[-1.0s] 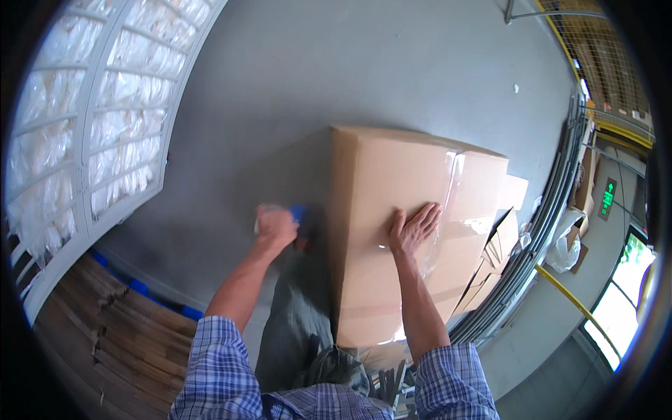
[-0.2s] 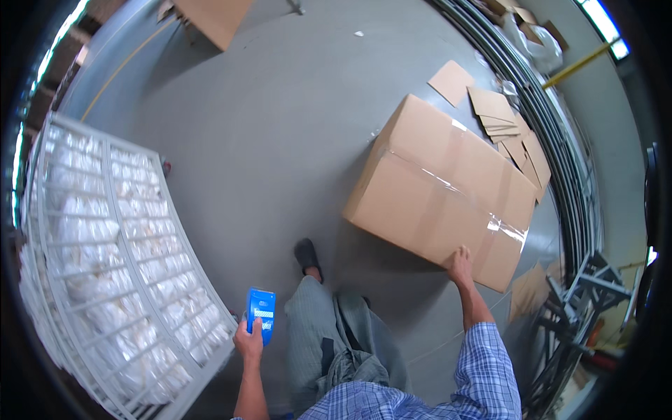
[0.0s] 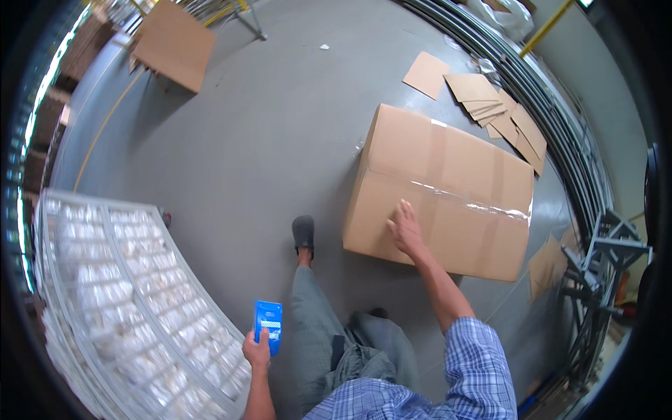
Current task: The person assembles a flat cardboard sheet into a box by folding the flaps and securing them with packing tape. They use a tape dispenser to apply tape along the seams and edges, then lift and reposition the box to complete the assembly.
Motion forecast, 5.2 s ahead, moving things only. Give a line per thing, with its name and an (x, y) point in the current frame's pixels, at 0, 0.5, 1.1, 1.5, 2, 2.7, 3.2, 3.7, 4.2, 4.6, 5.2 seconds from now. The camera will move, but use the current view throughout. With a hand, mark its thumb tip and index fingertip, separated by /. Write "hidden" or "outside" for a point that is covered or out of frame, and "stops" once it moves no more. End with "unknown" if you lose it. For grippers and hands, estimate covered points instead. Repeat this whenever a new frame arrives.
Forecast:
blue tape dispenser with tape roll: (268, 325) (256, 194) (368, 115) (333, 144) (355, 136) (363, 148) (360, 144) (381, 68) (384, 67) (371, 89) (434, 111)
left hand: (265, 330)/(261, 337) (255, 199)/(246, 202) (341, 117)/(350, 105) (320, 125)/(327, 118) (355, 125)/(361, 112) (360, 141)/(365, 128) (357, 140)/(360, 128) (379, 60)/(384, 51) (380, 62)/(383, 54) (371, 88)/(371, 79) (420, 98)/(423, 94)
right hand: (389, 224)/(400, 205) (347, 194)/(368, 169) (359, 166)/(383, 159) (318, 178)/(320, 174) (333, 261)/(326, 260) (318, 228)/(315, 237) (344, 216)/(335, 212) (337, 226)/(325, 221) (331, 236)/(318, 230) (329, 237)/(316, 230) (328, 213)/(329, 217)

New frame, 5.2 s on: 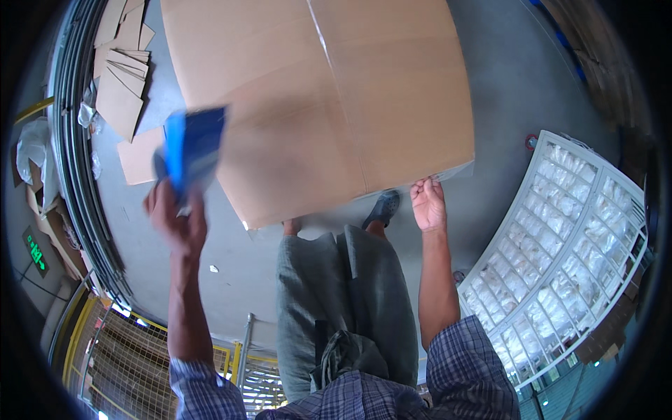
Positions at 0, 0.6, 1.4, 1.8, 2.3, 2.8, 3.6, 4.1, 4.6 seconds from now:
large brown cardboard box: (326, 97) (326, 97) (326, 97) (326, 97) (310, 47) (204, 64) (245, 38) (406, 36) (406, 36)
blue tape dispenser with tape roll: (191, 150) (293, 57) (293, 57) (293, 57) (284, 69) (112, 204) (255, 191) (207, 211) (203, 163)
left hand: (193, 188)/(183, 190) (364, 201)/(366, 192) (259, 218)/(255, 214) (373, 214)/(369, 186) (276, 110)/(270, 82) (140, 205)/(135, 201) (275, 195)/(275, 193) (216, 234)/(209, 222) (180, 182)/(196, 166)
right hand: (431, 178)/(431, 172) (405, 166)/(418, 161) (461, 153)/(465, 148) (400, 175)/(400, 168) (466, 145)/(452, 138) (352, 178)/(373, 158) (517, 168)/(512, 137) (391, 197)/(404, 169) (251, 215)/(246, 158)

